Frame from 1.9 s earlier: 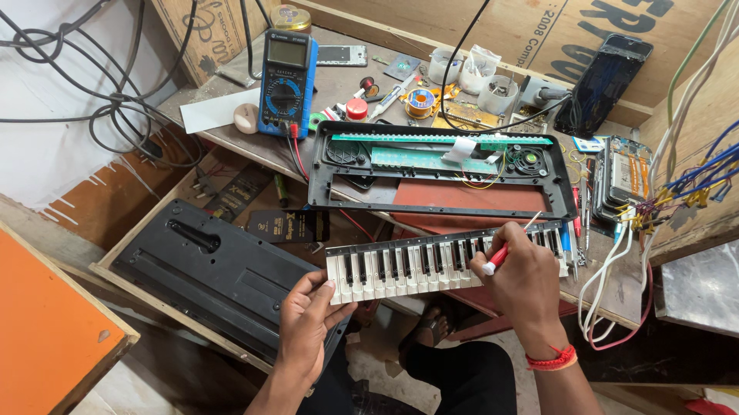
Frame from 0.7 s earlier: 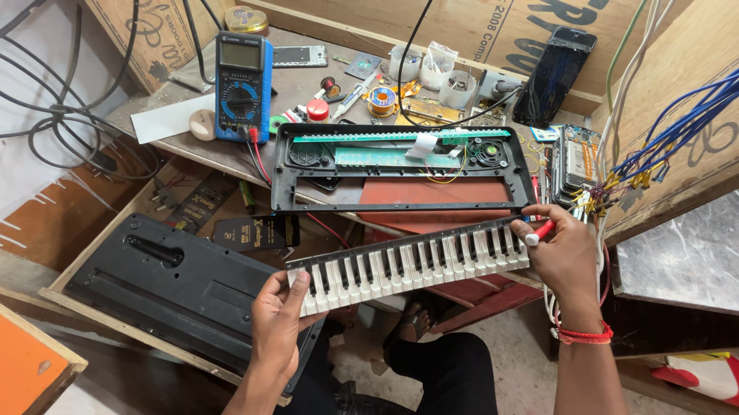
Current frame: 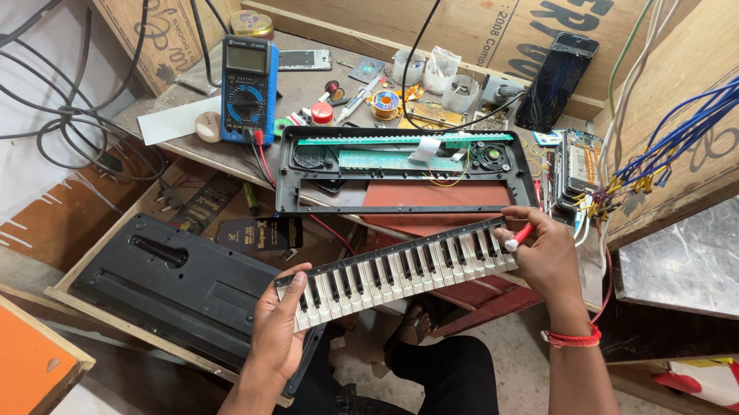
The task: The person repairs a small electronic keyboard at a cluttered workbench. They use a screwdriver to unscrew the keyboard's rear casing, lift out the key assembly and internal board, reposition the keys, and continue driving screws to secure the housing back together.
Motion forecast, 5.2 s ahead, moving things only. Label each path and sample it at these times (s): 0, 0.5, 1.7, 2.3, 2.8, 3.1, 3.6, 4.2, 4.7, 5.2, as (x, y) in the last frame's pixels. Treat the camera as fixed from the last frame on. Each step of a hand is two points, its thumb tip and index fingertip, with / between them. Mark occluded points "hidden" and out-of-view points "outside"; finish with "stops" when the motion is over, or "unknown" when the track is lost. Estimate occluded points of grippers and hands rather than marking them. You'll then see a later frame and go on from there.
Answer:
red screwdriver with white cap: (523, 234) (455, 175) (451, 158) (445, 160) (453, 162) (475, 156) (479, 151) (463, 157) (464, 163) (536, 159)
right hand: (494, 232)/(506, 213) (437, 185)/(451, 172) (452, 155)/(447, 153) (436, 171)/(444, 160) (438, 167)/(446, 154) (455, 158)/(458, 153) (458, 157)/(462, 149) (462, 154)/(455, 150) (468, 162)/(457, 153) (500, 156)/(513, 152)

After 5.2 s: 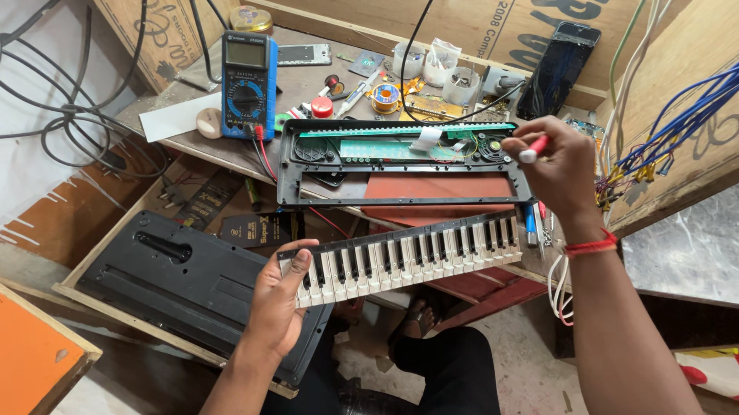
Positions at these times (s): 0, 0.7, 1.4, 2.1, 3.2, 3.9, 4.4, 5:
black and white piano key assembly: (401, 257) (404, 258) (405, 195) (417, 173) (415, 180) (412, 183) (409, 181) (405, 185)
red screwdriver with white cap: (538, 145) (544, 216) (547, 164) (538, 151) (525, 157) (512, 167) (506, 176) (488, 181)
left hand: (304, 253)/(315, 245) (299, 250)/(310, 242) (301, 179)/(303, 164) (320, 156)/(311, 139) (321, 170)/(315, 159) (322, 170)/(318, 158) (348, 193)/(339, 150) (346, 218)/(344, 165)
right hand: (502, 142)/(515, 139) (514, 222)/(513, 211) (515, 169)/(521, 156) (512, 154)/(519, 146) (506, 161)/(513, 151) (514, 169)/(506, 155) (489, 179)/(495, 153) (460, 219)/(475, 157)

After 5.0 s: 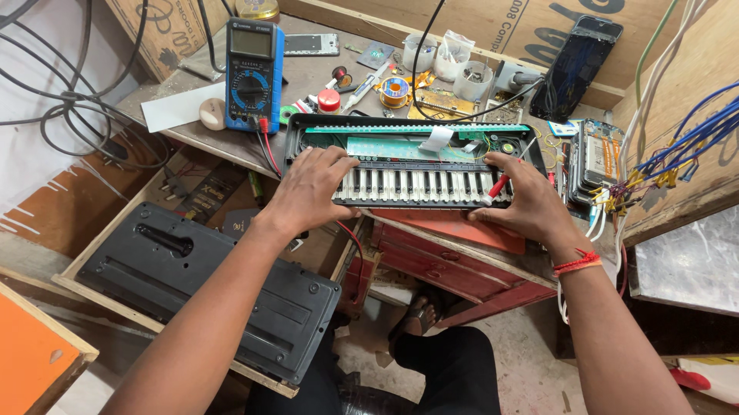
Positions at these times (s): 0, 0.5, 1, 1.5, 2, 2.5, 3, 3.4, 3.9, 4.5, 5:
red screwdriver with white cap: (502, 181) (507, 184) (540, 184) (520, 180) (512, 180) (515, 181) (548, 201) (545, 205) stops
left hand: (354, 216)/(353, 161) (348, 211)/(355, 163) (345, 214)/(355, 165) (344, 211)/(355, 163) (355, 213)/(361, 162) (474, 223)/(488, 171) (482, 215)/(489, 178) (490, 210)/(493, 181) (467, 166)/(478, 162) (471, 163)/(474, 157) (472, 159)/(475, 147)
right hand: (472, 219)/(490, 155) (480, 216)/(498, 150) (501, 218)/(532, 146) (498, 220)/(506, 147) (501, 219)/(504, 151) (504, 221)/(512, 144) (548, 200)/(529, 175) (538, 196)/(528, 182) (525, 197)/(528, 185) (539, 194)/(527, 181) (540, 193)/(527, 181)

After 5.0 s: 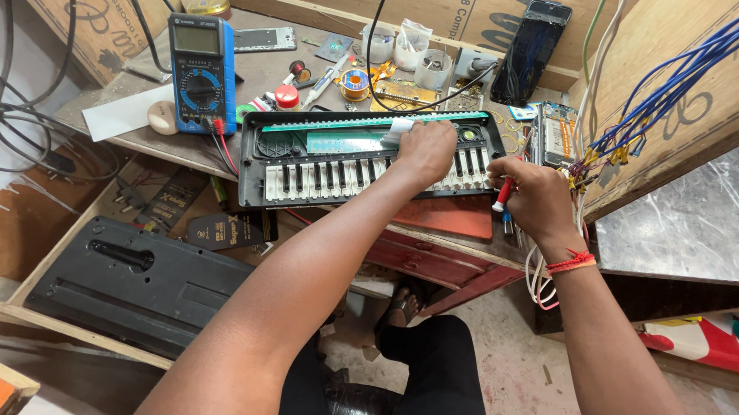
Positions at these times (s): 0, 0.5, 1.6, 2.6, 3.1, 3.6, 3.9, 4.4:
black and white piano key assembly: (378, 175) (376, 176) (376, 178) (377, 178) (364, 177) (363, 176) (362, 176) (374, 177)
red screwdriver with white cap: (506, 190) (505, 190) (491, 167) (487, 174) (451, 176) (453, 172) (451, 174) (517, 207)
left hand: (438, 149)/(440, 137) (436, 152)/(441, 143) (463, 205)/(442, 159) (372, 207)/(353, 150) (293, 220)/(279, 154) (295, 222)/(281, 156) (337, 215)/(304, 135) (464, 211)/(449, 153)
right hand: (504, 179)/(491, 168) (502, 182)/(489, 168) (500, 168)/(487, 141) (488, 176)/(482, 147) (426, 211)/(434, 144) (426, 206)/(438, 141) (426, 207)/(436, 139) (508, 180)/(501, 173)

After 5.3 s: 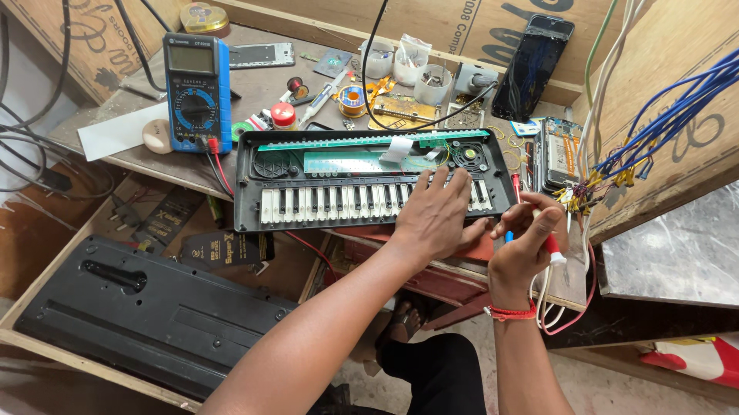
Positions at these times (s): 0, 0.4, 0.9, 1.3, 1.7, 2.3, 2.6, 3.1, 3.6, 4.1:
red screwdriver with white cap: (550, 241) (643, 231) (566, 238) (557, 236) (556, 243) (553, 245) (553, 245) (514, 204) (498, 172) (494, 174)
right hand: (560, 213)/(526, 198) (624, 195)/(593, 187) (546, 241)/(544, 229) (541, 240)/(541, 229) (539, 249)/(542, 236) (535, 246)/(541, 234) (536, 244)/(543, 233) (484, 205)/(497, 191) (488, 166)/(495, 158) (488, 171)/(490, 162)

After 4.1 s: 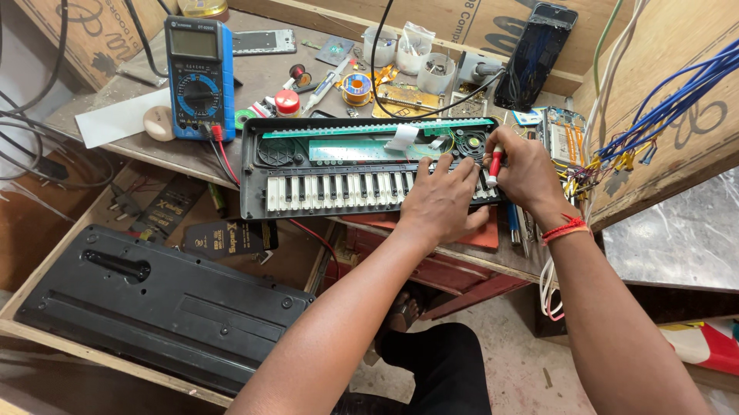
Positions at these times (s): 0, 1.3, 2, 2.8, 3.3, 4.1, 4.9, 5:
red screwdriver with white cap: (497, 161) (532, 131) (561, 155) (532, 144) stops
right hand: (491, 158)/(493, 149) (505, 127)/(504, 126) (536, 143)/(561, 136) (516, 141)/(564, 118) (512, 141)/(557, 115) stops

